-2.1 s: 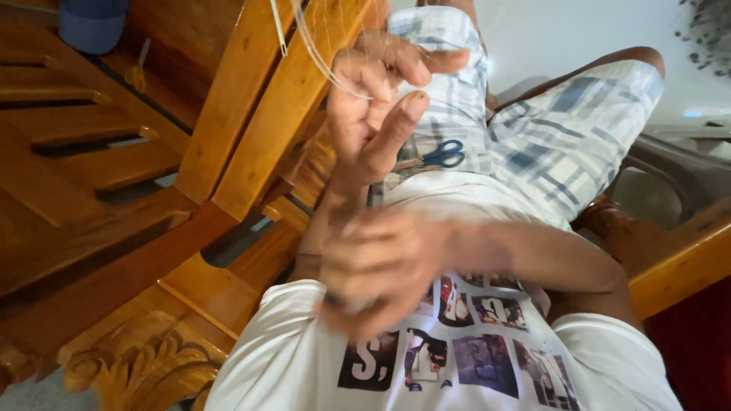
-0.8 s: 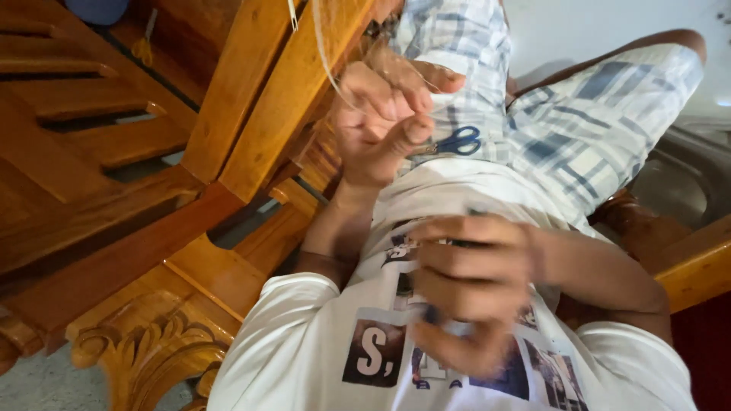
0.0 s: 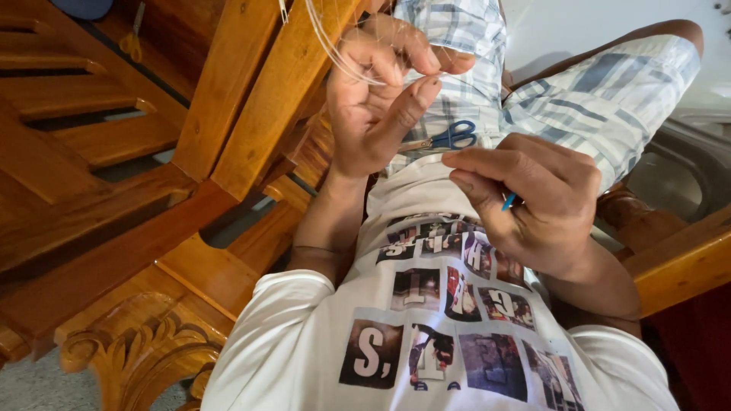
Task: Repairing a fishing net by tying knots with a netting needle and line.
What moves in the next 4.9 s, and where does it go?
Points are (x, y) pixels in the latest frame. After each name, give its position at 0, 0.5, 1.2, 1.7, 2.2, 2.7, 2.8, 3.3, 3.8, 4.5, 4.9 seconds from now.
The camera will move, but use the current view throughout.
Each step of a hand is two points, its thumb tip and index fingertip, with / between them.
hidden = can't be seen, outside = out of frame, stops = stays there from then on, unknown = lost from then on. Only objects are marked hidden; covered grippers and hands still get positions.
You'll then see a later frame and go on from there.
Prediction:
blue netting needle: (511, 200) (478, 212) (468, 245) (471, 169) (475, 71) (429, 299) hidden hidden hidden (528, 52) (588, 70)
translucent fishing net with white edge line: (354, 69) (354, 73) (352, 100) (356, 88) (372, 61) (367, 71) (357, 78) (354, 79) (350, 82) (348, 57) (367, 58)
left hand: (430, 85)/(401, 77) (414, 99)/(390, 85) (434, 138)/(394, 115) (417, 90)/(404, 99) (444, 53)/(419, 75) (451, 78)/(424, 87) (442, 87)/(414, 86) (424, 91)/(398, 86) (413, 88)/(394, 86) (403, 69)/(376, 59) (420, 82)/(394, 64)
right hand: (456, 170)/(452, 159) (481, 185)/(441, 174) (430, 273)/(412, 207) (473, 87)/(488, 95) (490, 71)/(497, 77) (437, 291)/(440, 307) (491, 254)/(522, 244) (502, 136)/(492, 130) (515, 159)/(487, 144) (476, 42)/(475, 47) (578, 84)/(560, 32)

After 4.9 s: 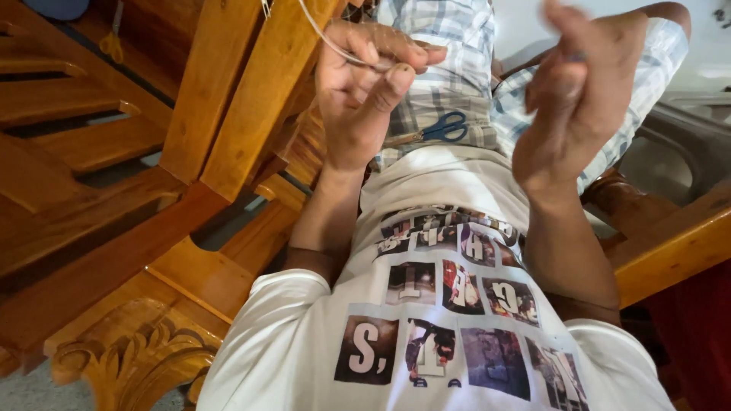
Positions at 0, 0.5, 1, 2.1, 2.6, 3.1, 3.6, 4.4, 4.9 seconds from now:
blue netting needle: (573, 57) (469, 95) (507, 81) hidden hidden (487, 112) (509, 88) (463, 58) (436, 87)
translucent fishing net with white edge line: (348, 53) (379, 69) (353, 71) (330, 50) (352, 28) (339, 58) (350, 48) (354, 59) (342, 50)
left hand: (404, 75)/(377, 58) (433, 97)/(405, 78) (418, 86)/(387, 73) (404, 73)/(372, 71) (441, 87)/(415, 84) (421, 109)/(392, 88) (410, 74)/(385, 52) (404, 91)/(381, 76) (414, 110)/(381, 89)
right hand: (563, 71)/(544, 18) (465, 104)/(478, 104) (519, 83)/(521, 81) (412, 178)/(405, 164) (437, 150)/(428, 135) (443, 125)/(431, 117) (470, 100)/(465, 89) (464, 46)/(482, 45) (419, 110)/(417, 94)

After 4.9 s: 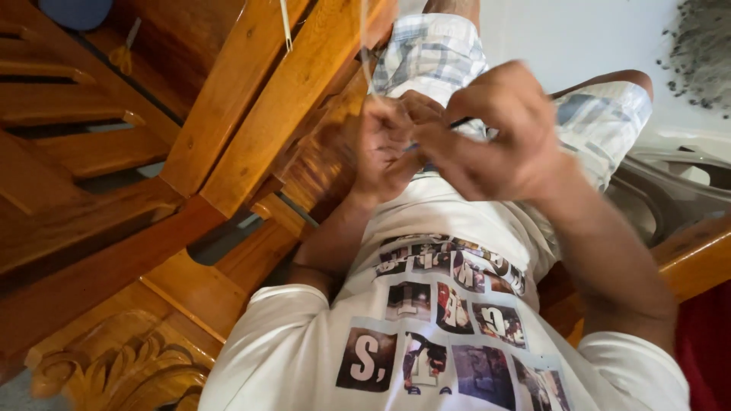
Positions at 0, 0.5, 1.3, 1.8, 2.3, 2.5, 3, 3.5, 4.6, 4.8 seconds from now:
blue netting needle: (448, 127) (444, 173) (346, 281) (465, 132) (460, 139) (446, 154) (453, 168) (461, 183) (458, 166) (444, 187)
translucent fishing net with white edge line: (372, 89) (380, 100) (364, 104) (371, 93) (387, 107) (389, 108) (378, 101) (397, 102) (381, 109) (393, 117)
left hand: (431, 144)/(402, 124) (421, 131)/(383, 113) (371, 132)/(382, 127) (372, 127)/(394, 136) (380, 141)/(407, 146) (396, 151)/(410, 149) (423, 139)/(400, 131) (418, 126)/(390, 127) (411, 127)/(406, 119) (425, 134)/(412, 130)
right hand: (431, 145)/(431, 132) (444, 190)/(440, 178) (346, 344)/(334, 339) (446, 128)/(457, 124) (444, 137)/(452, 132) (442, 166)/(443, 151) (463, 168)/(497, 142) (449, 164)/(436, 156) (443, 156)/(435, 150) (461, 168)/(438, 170)

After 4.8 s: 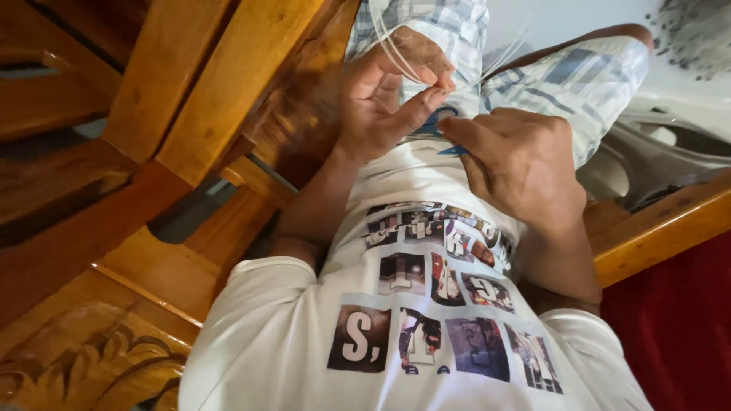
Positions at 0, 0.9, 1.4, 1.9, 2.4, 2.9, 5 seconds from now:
blue netting needle: (455, 151) (470, 188) (496, 157) (531, 116) (457, 93) hidden hidden
translucent fishing net with white edge line: (404, 64) (386, 72) (384, 45) (380, 32) (375, 47) (390, 47) (413, 15)
left hand: (442, 87)/(429, 81) (452, 123)/(420, 82) (437, 67)/(406, 54) (429, 53)/(406, 40) (416, 77)/(398, 63) (444, 72)/(425, 68) (483, 58)/(470, 34)
right hand: (475, 129)/(449, 131) (483, 202)/(452, 172) (505, 138)/(493, 117) (501, 127)/(493, 113) (458, 92)/(475, 87) (507, 188)/(465, 185) (518, 161)/(551, 130)

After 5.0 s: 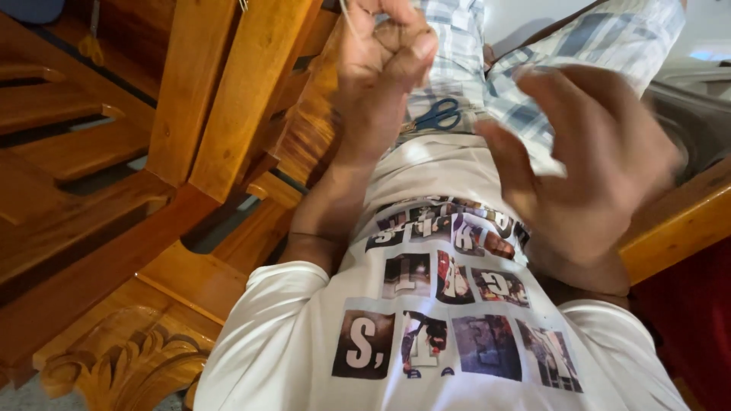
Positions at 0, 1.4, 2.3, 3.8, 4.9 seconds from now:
blue netting needle: hidden hidden (477, 101) hidden outside
translucent fishing net with white edge line: (349, 14) outside (331, 45) outside outside
blue-handled scissors: (429, 119) (429, 119) (435, 110) hidden (436, 138)
left hand: (428, 41)/(410, 21) (371, 10)/outside (407, 66)/(399, 27) outside outside
right hand: (484, 139)/(519, 103) (389, 125)/(391, 124) (419, 100)/(420, 83) (383, 125)/(382, 115) outside

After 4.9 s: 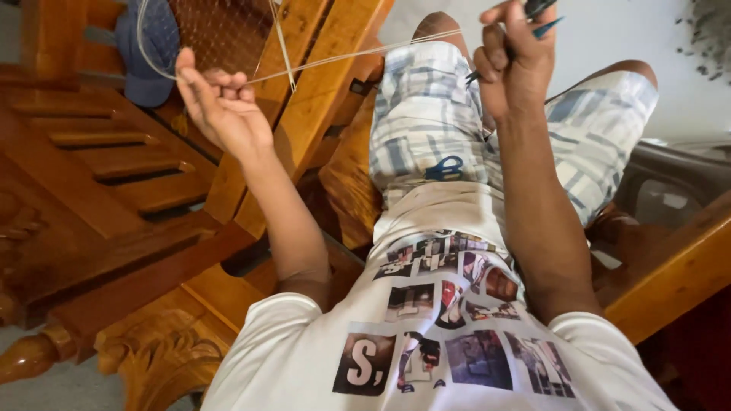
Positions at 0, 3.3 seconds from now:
blue netting needle: (514, 49) (521, 65)
translucent fishing net with white edge line: (234, 63) (106, 26)
left hand: (187, 77)/(186, 54) (33, 33)/(15, 38)

